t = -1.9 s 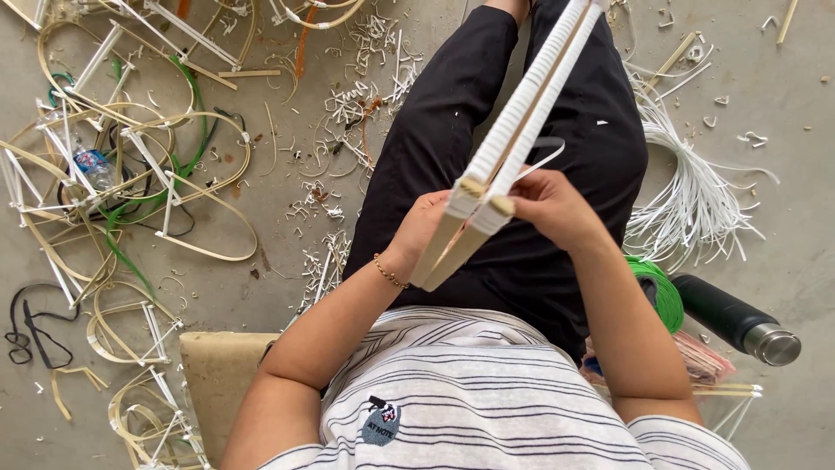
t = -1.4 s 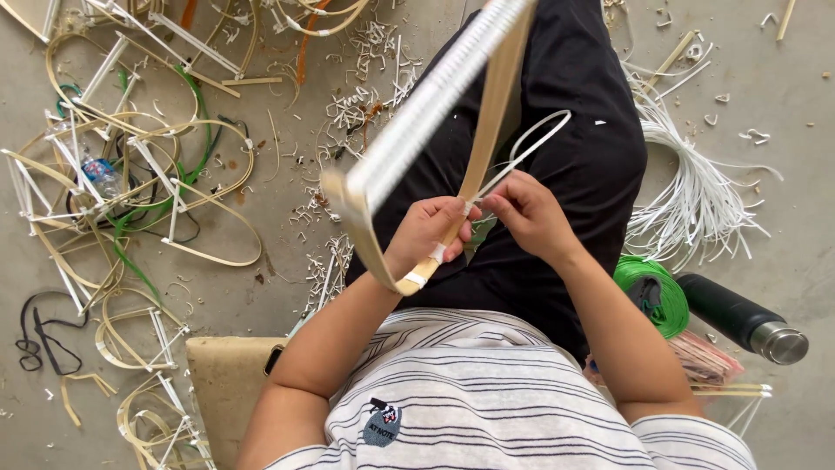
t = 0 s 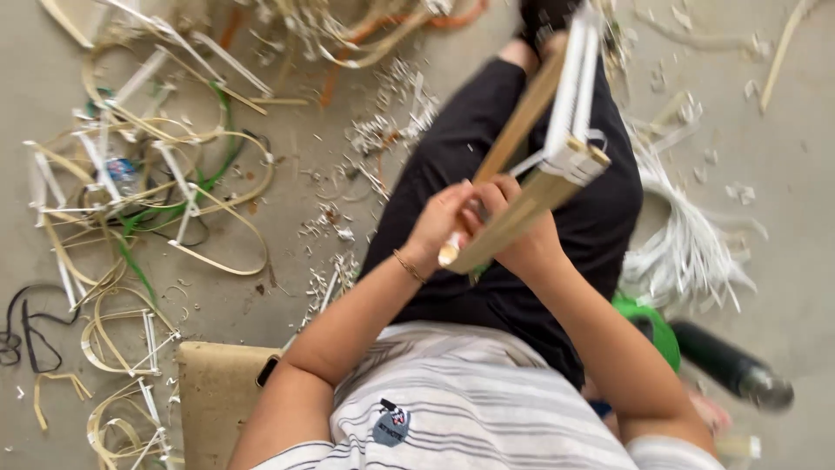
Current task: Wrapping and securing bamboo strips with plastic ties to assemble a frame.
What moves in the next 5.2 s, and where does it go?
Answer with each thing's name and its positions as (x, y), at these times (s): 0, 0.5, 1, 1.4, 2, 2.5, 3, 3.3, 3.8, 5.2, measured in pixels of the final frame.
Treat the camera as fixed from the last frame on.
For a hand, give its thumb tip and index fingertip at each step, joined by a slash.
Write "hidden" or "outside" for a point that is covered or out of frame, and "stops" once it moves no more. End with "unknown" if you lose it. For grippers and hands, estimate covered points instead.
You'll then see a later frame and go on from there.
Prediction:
double U-shaped bamboo frame with white bindings: (532, 150) (439, 84) (429, 108) (462, 124) (522, 120) (503, 106) (525, 123) (522, 133) (601, 162) (530, 204)
white plastic tie strip: (528, 163) (445, 278) (495, 327) (543, 242) (555, 238) (562, 258) (573, 250) (574, 237) hidden hidden
teal-handled scissors: hidden hidden hidden hidden (657, 267) (566, 263) (572, 303) (554, 270) hidden hidden
left hand: (467, 186)/(477, 198) (433, 153)/(446, 163) (458, 163)/(476, 173) (459, 171)/(476, 180) (520, 171)/(521, 186) (539, 211)/(545, 208) (552, 206)/(556, 215) (549, 214)/(555, 221) (526, 193)/(525, 175) (448, 144)/(472, 145)
right hand: (468, 216)/(475, 196) (521, 388)/(524, 386) (459, 246)/(455, 227) (516, 278)/(518, 304) (612, 277)/(581, 282) (564, 280)/(578, 263) (558, 304)/(577, 283) (542, 269)/(567, 252) (644, 229)/(615, 201) (575, 238)/(566, 209)

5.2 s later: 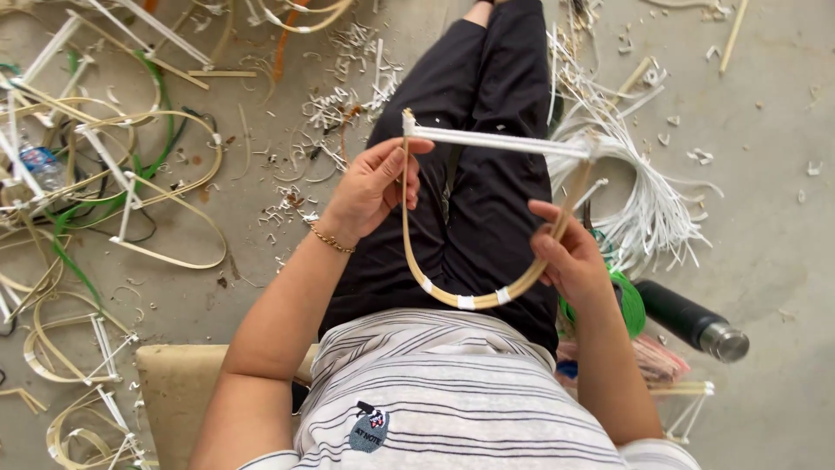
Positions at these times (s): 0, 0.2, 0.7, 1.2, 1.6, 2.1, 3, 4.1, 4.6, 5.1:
double U-shaped bamboo frame with white bindings: (493, 209) (497, 223) (476, 231) (358, 196) (414, 314) (442, 291) (500, 167) (496, 114) (514, 133) (560, 222)
grey and green cloth: (612, 324) (612, 324) (612, 324) (612, 324) (612, 324) (612, 324) (493, 220) (488, 240) (503, 236) (501, 209)
left hand: (399, 151)/(427, 148) (393, 152)/(424, 147) (389, 150)/(425, 131) (456, 115)/(471, 119) (500, 251)/(507, 257) (476, 204)/(479, 203) (444, 238)/(455, 213) (402, 185)/(408, 161) (394, 200)/(383, 172) (442, 239)/(457, 238)
right hand: (543, 241)/(533, 209) (547, 276)/(536, 235) (509, 330)/(500, 278) (495, 297)/(499, 259) (540, 268)/(548, 238) (528, 257)/(536, 230) (481, 219)/(506, 209) (478, 231)/(475, 229) (506, 235)/(496, 214) (486, 206)/(481, 206)

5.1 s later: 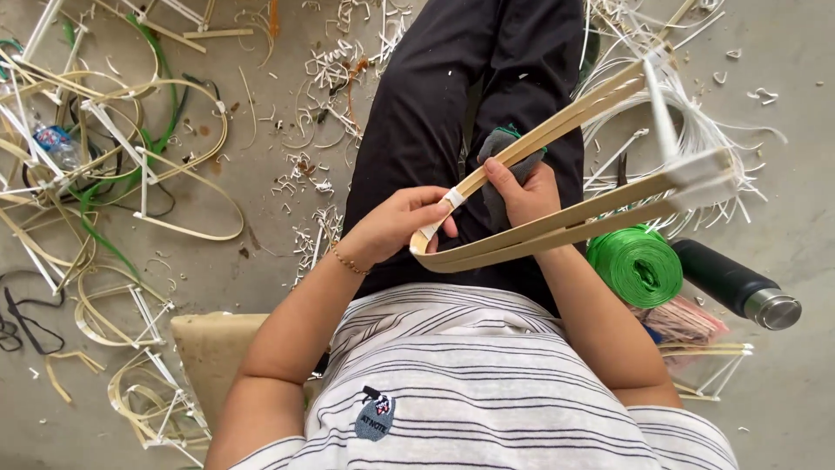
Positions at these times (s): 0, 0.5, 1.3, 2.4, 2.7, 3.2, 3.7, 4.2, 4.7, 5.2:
double U-shaped bamboo frame with white bindings: (574, 176) (540, 114) (574, 148) (491, 196) (492, 181) (507, 181) (525, 164) (532, 82) (521, 82) hidden
grey and green cloth: (506, 163) (525, 147) (646, 212) (642, 255) stops
left hand: (444, 200)/(461, 198) (447, 191)/(466, 167) (428, 135)/(440, 90) (487, 224)/(473, 223) (484, 196)/(474, 200) (490, 168)/(487, 181) (485, 134)/(502, 116) (456, 98)/(462, 72) (439, 121)/(445, 95) outside
right hand: (492, 161)/(486, 161) (506, 169)/(510, 152) (629, 208)/(640, 205) (522, 227)/(524, 228) (521, 197)/(528, 216) (508, 197)/(525, 169) (573, 171)/(581, 142) (591, 155)/(592, 130) (596, 144)/(591, 126) (607, 132)/(597, 115)

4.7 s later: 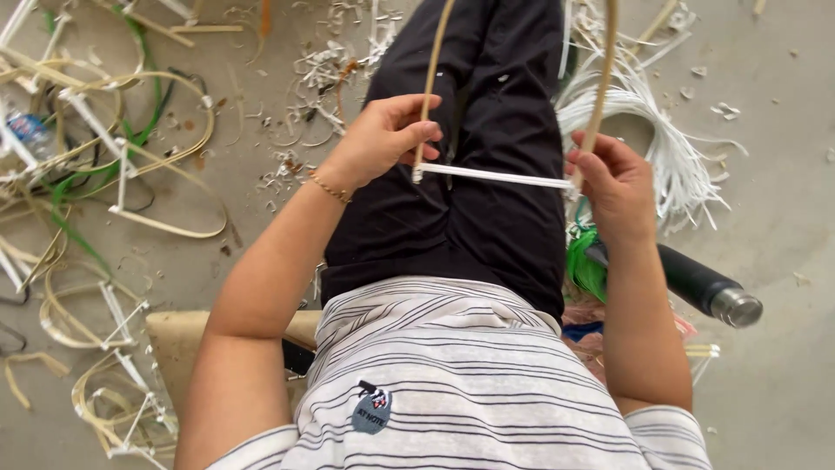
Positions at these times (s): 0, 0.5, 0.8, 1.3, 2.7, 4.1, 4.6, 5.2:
single U-shaped bamboo frame with white crossbar: hidden hidden hidden hidden (220, 109) (555, 38) (392, 102) (380, 108)
U-shaped bamboo frame with white crossbar and tie: (170, 196) (170, 196) (170, 196) (170, 196) (170, 196) (170, 196) (170, 196) (172, 175)
left hand: (433, 124)/(438, 101) outside (331, 131)/(321, 133) (375, 214)/(366, 214) (158, 173)/(162, 150) (243, 232)/(256, 205) (202, 159)/(193, 154) (255, 209)/(259, 211)
right hand: (581, 153)/(576, 136) (591, 143)/(581, 127) (553, 147)/(540, 142) (543, 142)/(535, 141) (672, 144)/(660, 128) (697, 79)/(671, 90) (449, 118)/(439, 120) (432, 136)/(426, 131)

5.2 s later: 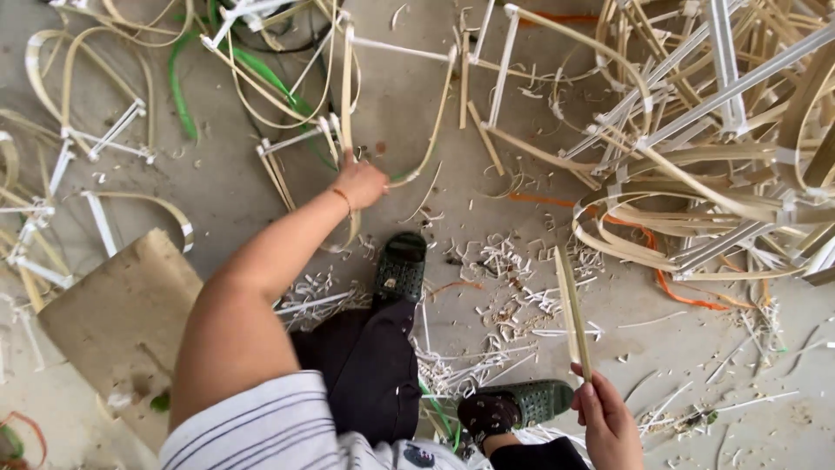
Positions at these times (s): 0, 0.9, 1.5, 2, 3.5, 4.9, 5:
single U-shaped bamboo frame with white crossbar: (571, 313) (600, 303) (540, 331) (525, 373) outside (562, 369) (541, 357)
U-shaped bamboo frame with white crossbar and tie: (395, 107) (412, 195) (400, 310) stops
left hand: (382, 185)/(379, 187) (419, 201)/(422, 204) (391, 169)/(378, 155) (350, 37)/(352, 31) (631, 254)/(635, 259) (560, 423)/(545, 399) (550, 406)/(529, 380)
right hand: (585, 388)/(576, 369) (591, 374)/(583, 357) (549, 403)/(543, 389) (546, 439)/(539, 429) outside (594, 440)/(615, 413) (574, 438)/(586, 421)

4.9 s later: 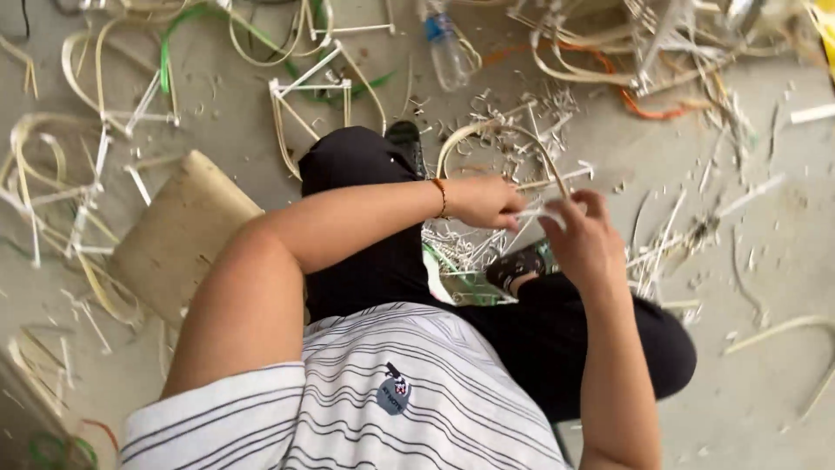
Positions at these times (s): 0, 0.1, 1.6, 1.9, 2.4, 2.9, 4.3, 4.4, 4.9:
clear water bottle with blue label: (444, 46) (444, 46) hidden (209, 291) (228, 317) (239, 328) hidden hidden hidden
single U-shaped bamboo frame with white crossbar: (502, 176) (484, 173) (634, 265) (659, 281) (665, 297) (685, 274) (623, 124) (616, 121) (629, 106)
left hand: (516, 230)/(504, 220) (504, 219)/(487, 209) unknown
right hand: (542, 227)/(555, 196) (524, 230)/(533, 214) (656, 271)/(663, 276) (688, 282)/(691, 291) (690, 290)/(693, 301) (704, 264)/(710, 274) (692, 186)/(668, 180) (689, 186)/(665, 180) (693, 172)/(671, 163)

